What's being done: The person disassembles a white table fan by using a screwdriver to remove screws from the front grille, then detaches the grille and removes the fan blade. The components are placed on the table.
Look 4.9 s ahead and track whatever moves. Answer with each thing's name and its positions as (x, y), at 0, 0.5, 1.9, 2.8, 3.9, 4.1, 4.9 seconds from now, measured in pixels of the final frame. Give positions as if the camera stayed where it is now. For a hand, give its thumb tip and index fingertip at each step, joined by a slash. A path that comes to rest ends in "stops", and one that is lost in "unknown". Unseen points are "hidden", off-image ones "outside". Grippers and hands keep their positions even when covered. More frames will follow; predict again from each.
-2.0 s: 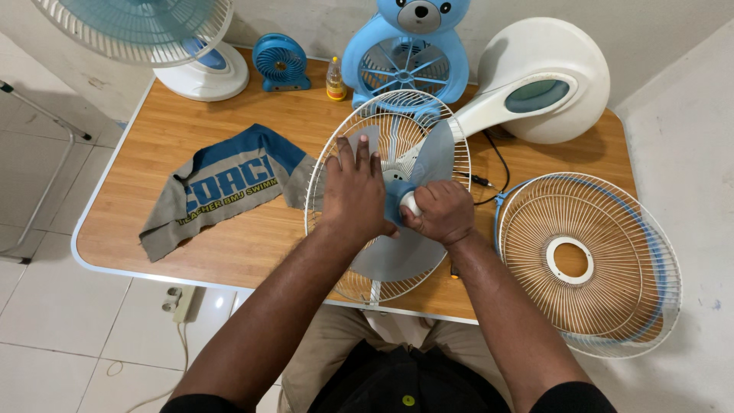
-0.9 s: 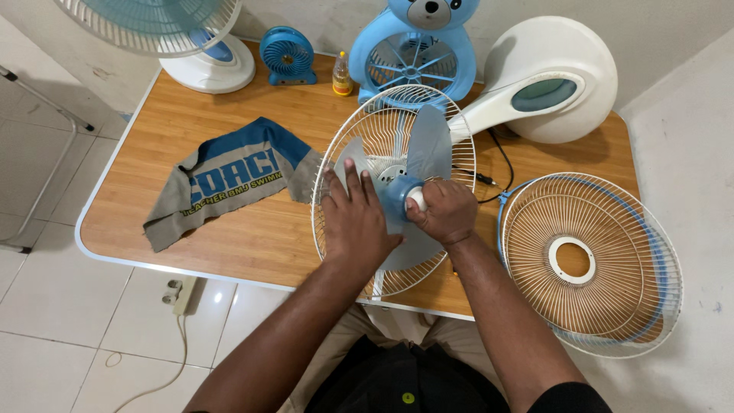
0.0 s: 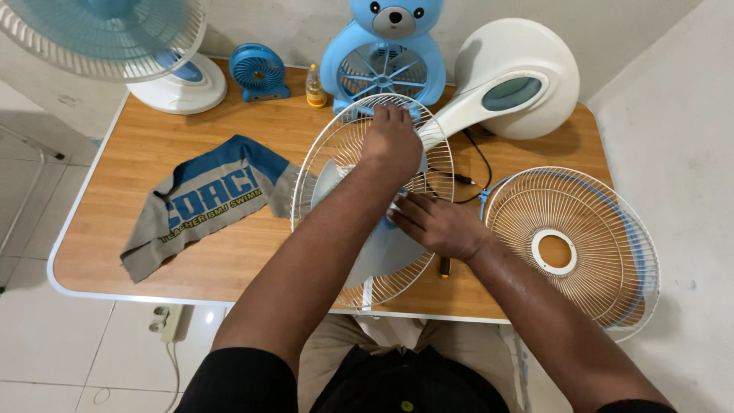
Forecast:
left hand: (409, 146)/(403, 128) (393, 147)/(386, 134) (367, 165)/(353, 128) (385, 165)/(384, 134) (367, 173)/(361, 165) (367, 177)/(359, 162) (355, 212)/(347, 180)

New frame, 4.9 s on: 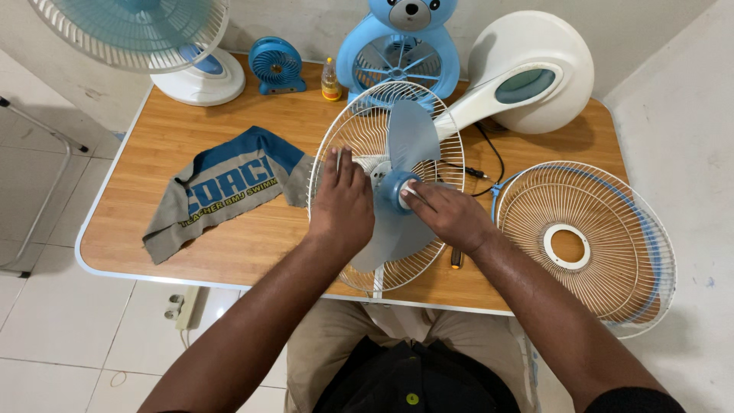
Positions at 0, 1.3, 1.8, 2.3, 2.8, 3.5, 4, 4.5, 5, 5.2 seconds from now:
left hand: (366, 202)/(358, 170) (382, 265)/(368, 226) (405, 277)/(398, 241) (435, 277)/(418, 231) (397, 129)/(386, 99) (376, 160)/(357, 160) (360, 205)/(348, 174) (370, 267)/(360, 231) (390, 179)/(383, 164) (389, 140)/(385, 124)
right hand: (422, 208)/(405, 193) (415, 206)/(404, 186) (411, 206)/(405, 185) (405, 202)/(407, 178) (422, 214)/(402, 194) (415, 206)/(405, 187) (409, 206)/(409, 183) (407, 201)/(415, 181) (416, 205)/(406, 185) (422, 212)/(405, 193)

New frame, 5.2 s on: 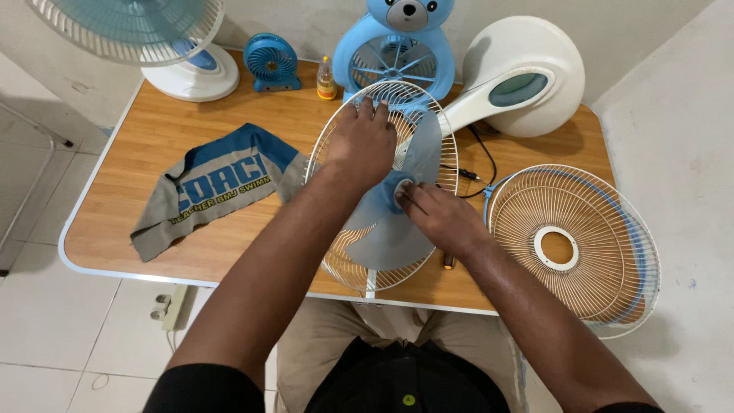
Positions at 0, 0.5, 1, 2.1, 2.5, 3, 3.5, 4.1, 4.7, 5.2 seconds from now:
left hand: (385, 141)/(381, 124) (364, 168)/(354, 153) (350, 245)/(349, 240) (347, 269)/(342, 245) (342, 269)/(345, 242) (341, 266)/(345, 246) (341, 226)/(347, 198) (334, 212)/(336, 197) stops
right hand: (416, 213)/(400, 194) (415, 209)/(404, 189) (405, 206)/(406, 184) (407, 211)/(404, 189) (404, 215)/(408, 183) (408, 213)/(406, 190) (407, 212)/(407, 188) (406, 213)/(414, 185) (408, 214)/(411, 190) (413, 200)/(419, 203)

